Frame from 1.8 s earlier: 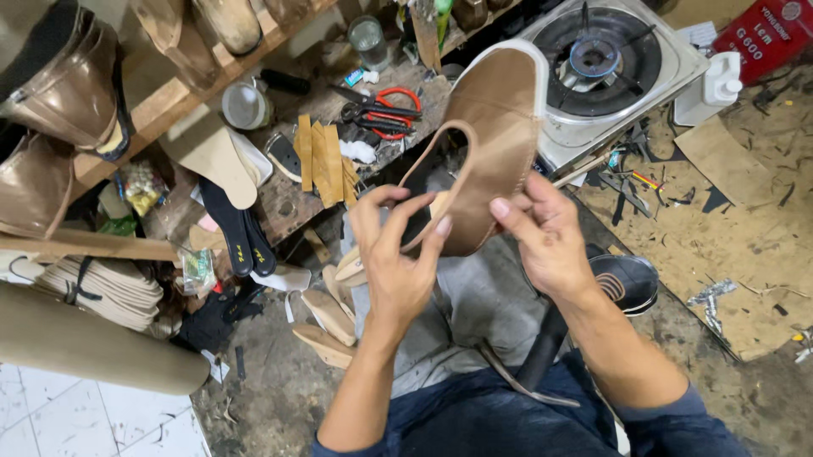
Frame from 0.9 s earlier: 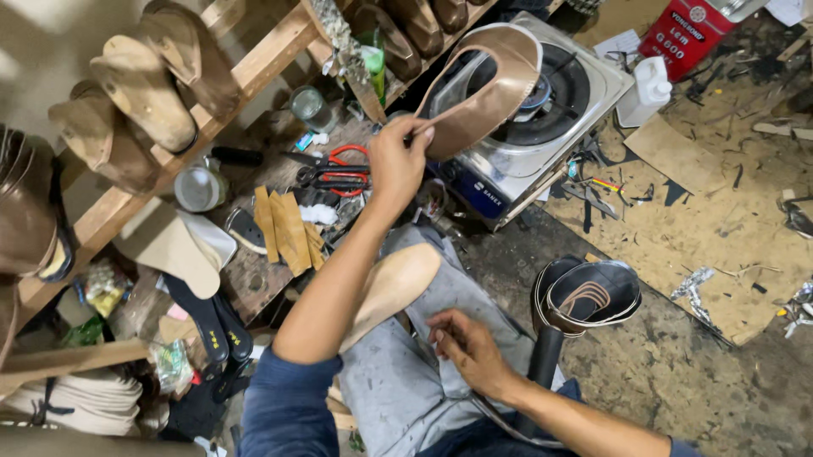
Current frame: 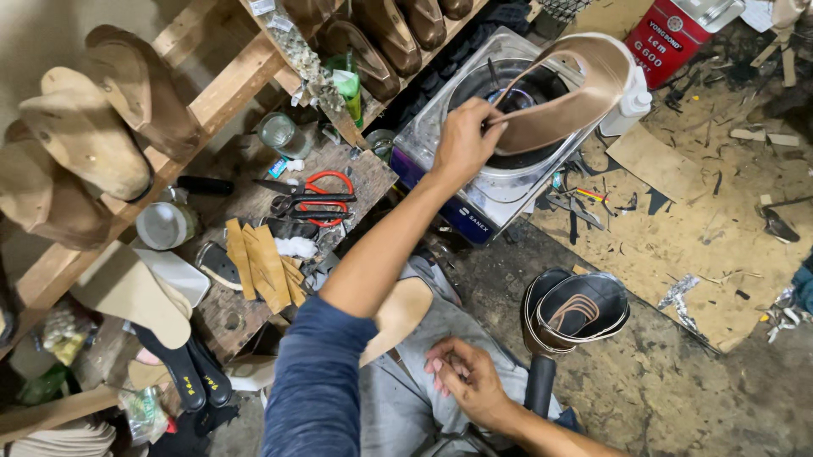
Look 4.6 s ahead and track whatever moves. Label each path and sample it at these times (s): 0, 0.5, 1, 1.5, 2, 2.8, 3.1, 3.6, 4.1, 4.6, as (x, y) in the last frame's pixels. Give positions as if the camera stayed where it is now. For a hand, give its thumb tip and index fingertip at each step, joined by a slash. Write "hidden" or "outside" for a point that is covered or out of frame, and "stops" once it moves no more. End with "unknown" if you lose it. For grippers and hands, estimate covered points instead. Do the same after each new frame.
bronze leather shoe upper: (561, 95) (482, 123) (397, 264) (364, 302) (372, 308) (401, 301) (423, 301) stops
wooden shoe last with insole: (396, 315) (396, 315) (396, 315) (396, 315) (396, 315) (396, 315) (372, 353) (377, 357) stops
left hand: (501, 125)/(498, 119) (429, 152)/(425, 144) (313, 334)/(286, 306) (284, 404)/(268, 388) (294, 414)/(279, 402) (344, 384)/(325, 365) (362, 380)/(345, 356) (373, 382)/(352, 360) (381, 390)/(358, 364) (378, 391)/(355, 365)
right hand: (437, 364)/(431, 359) (460, 324)/(452, 316) (465, 186)/(446, 180) (430, 231)/(435, 237) (447, 245)/(442, 249) (470, 242)/(476, 245) (495, 244)/(498, 244) (496, 240)/(499, 238) (497, 240)/(503, 240) (499, 240)/(505, 243)

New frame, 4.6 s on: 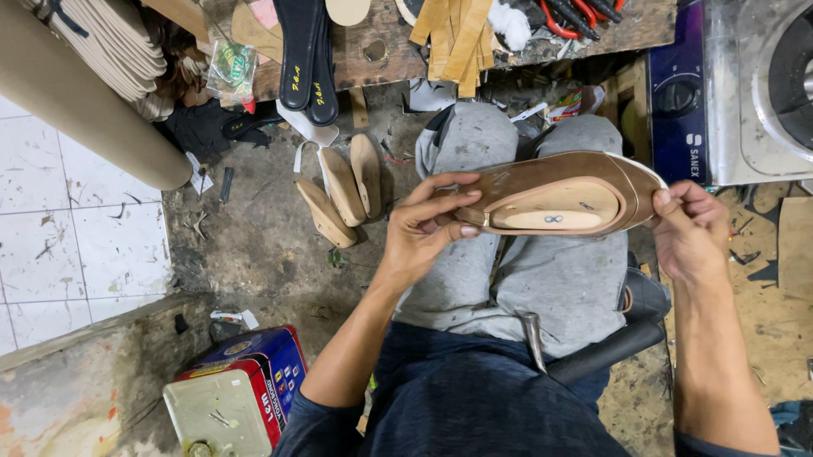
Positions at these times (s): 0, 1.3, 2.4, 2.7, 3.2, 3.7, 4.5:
bronze leather shoe upper: (561, 196) (504, 196) (496, 109) (536, 131) (609, 174) (582, 226) (630, 131)
wooden shoe last with insole: (554, 208) (509, 196) (507, 105) (561, 165) (712, 276) (672, 326) (733, 208)
black lasting pincers: (578, 10) (578, 10) outside (743, 84) (703, 272) (699, 343) (701, 187)
left hand: (474, 231)/(476, 194) (583, 239)/(620, 199) (490, 80)/(478, 23) (538, 115)/(536, 50) (611, 190)/(640, 142) (604, 260)/(657, 243) (622, 148)/(687, 92)
right hand: (661, 194)/(664, 201) (634, 214)/(616, 211) outside (684, 94)/(722, 77) (684, 308)/(663, 257) (666, 354)/(662, 292) (670, 222)/(696, 207)

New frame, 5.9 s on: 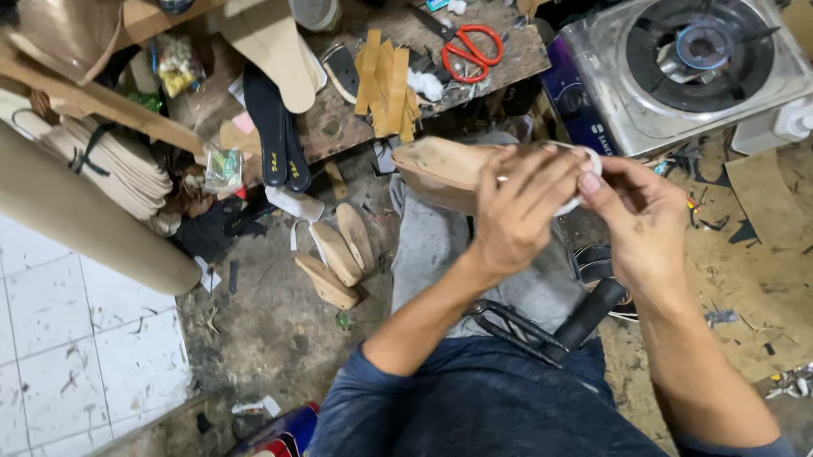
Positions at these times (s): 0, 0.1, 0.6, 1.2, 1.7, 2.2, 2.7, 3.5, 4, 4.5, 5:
bronze leather shoe upper: (489, 182) (495, 184) (505, 186) (496, 187) (497, 189) (494, 191) (497, 190) (472, 200) (476, 136) (467, 124) (476, 112)
wooden shoe last with insole: (464, 168) (470, 176) (481, 183) (476, 191) (472, 196) (481, 198) (483, 199) (455, 185) (474, 140) (467, 129) (476, 118)
black lasting pincers: (512, 330) (512, 330) (512, 330) (512, 330) (512, 330) (512, 330) (512, 330) (512, 330) (489, 313) (504, 309) (545, 292)
left hand: (552, 189)/(577, 162) (566, 193)/(581, 164) (445, 201)/(434, 157) (406, 207)/(416, 183) (401, 211)/(409, 191) (422, 219)/(416, 185) (417, 223)/(414, 195) (545, 226)/(564, 183) (478, 130)/(466, 79) (463, 98)/(448, 53) (479, 99)/(462, 48)
right hand: (589, 183)/(586, 163) (587, 180)/(591, 171) (587, 185)/(594, 186) (578, 183)/(584, 185) (574, 188)/(581, 191) (583, 187)/(577, 189) (585, 183)/(579, 184) (580, 195)/(564, 193) (489, 325)/(493, 298) (495, 304)/(492, 302) (673, 447)/(635, 429)

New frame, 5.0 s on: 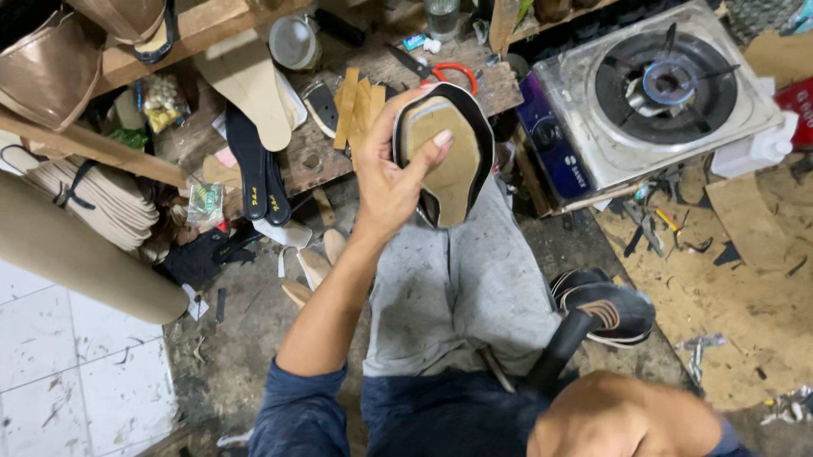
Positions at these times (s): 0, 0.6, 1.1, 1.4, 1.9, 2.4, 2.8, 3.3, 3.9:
bronze leather shoe upper: (445, 152) (473, 233) (476, 227) (483, 198) (466, 147) (466, 147) (474, 151) (472, 152) (463, 155)
wooden shoe last with insole: (445, 157) (455, 212) (458, 209) (458, 191) (461, 154) (463, 156) (470, 161) (467, 163) (458, 167)
black lasting pincers: (520, 326) (584, 298) (586, 275) (593, 221) (499, 156) (491, 159) (501, 146) (496, 157) (484, 163)
left hand: (447, 139)/(428, 93) (514, 259)/(528, 230) (516, 251)/(534, 222) (508, 219)/(526, 178) (468, 148)/(478, 105) (465, 155)/(462, 98) (472, 140)/(474, 95) (467, 145)/(474, 101) (462, 143)/(473, 104)
right hand: outside (571, 335)/(558, 313) (580, 307)/(602, 276) (559, 245)/(592, 253) (491, 183)/(512, 174) (484, 187)/(503, 175) (504, 179)/(521, 164) (484, 178)/(504, 156) (474, 179)/(498, 164)

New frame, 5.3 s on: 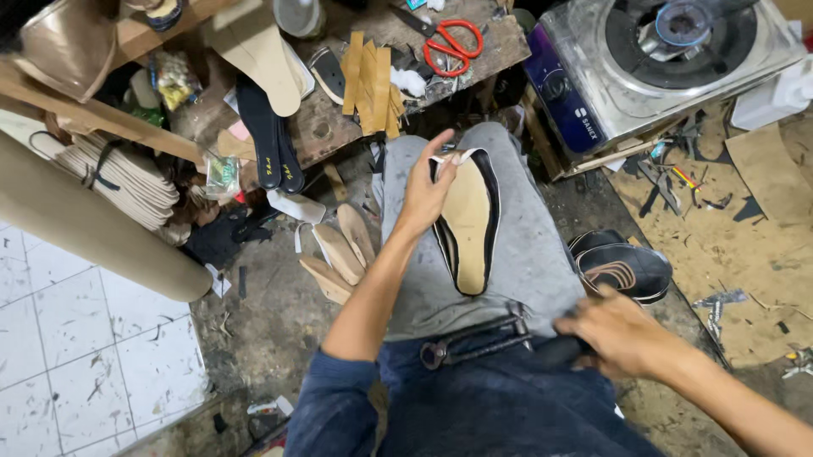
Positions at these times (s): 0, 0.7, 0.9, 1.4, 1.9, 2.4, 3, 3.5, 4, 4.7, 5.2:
bronze leather shoe upper: (466, 218) (477, 221) (475, 220) (475, 226) (477, 228) (481, 229) (483, 233) (481, 231) (480, 233) (467, 223) (467, 223)
wooden shoe last with insole: (466, 218) (477, 221) (475, 220) (475, 226) (477, 230) (481, 231) (483, 234) (481, 232) (480, 235) (467, 225) (467, 225)
black-handled cobbler's hammer: (559, 349) (540, 174) (531, 182) (513, 197) (525, 192) (587, 210) (557, 196) (539, 190) (510, 183) (544, 211) (543, 215)
left hand: (459, 158)/(452, 129) (471, 180)/(452, 134) (468, 188)/(451, 130) (474, 197)/(484, 153) (476, 194)/(480, 157) (485, 196)/(484, 162) (488, 195)/(486, 159) (486, 194)/(486, 158) (483, 194)/(482, 157) (401, 94)/(402, 85) (397, 20)/(398, 17)
right hand: (586, 366)/(562, 328) (518, 201)/(541, 154) (510, 201)/(525, 169) (507, 204)/(509, 173) (513, 208)/(518, 180) (542, 192)/(543, 181) (530, 188)/(540, 175) (524, 206)/(511, 191) (503, 201)/(506, 169) (524, 218)/(528, 219) (522, 227)/(525, 226)

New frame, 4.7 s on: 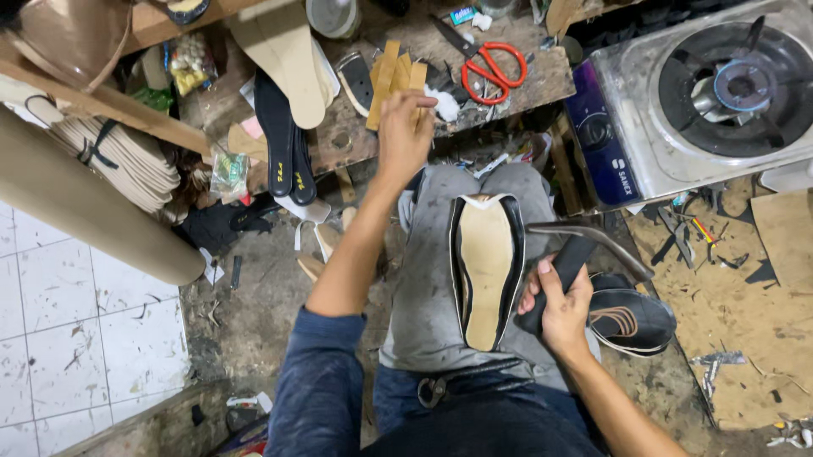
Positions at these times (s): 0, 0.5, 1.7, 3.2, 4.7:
black-handled cobbler's hammer: (565, 264) (563, 270) (562, 266) (574, 274) (546, 213)
left hand: (430, 113)/(432, 104) (435, 30)/(436, 28) (431, 29)/(436, 23) (407, 190)/(404, 175) (487, 204)/(477, 161)
right hand: (541, 264)/(545, 264) (538, 271)/(540, 270) (540, 266)/(542, 267) (551, 299)/(568, 282) (528, 234)/(542, 200)

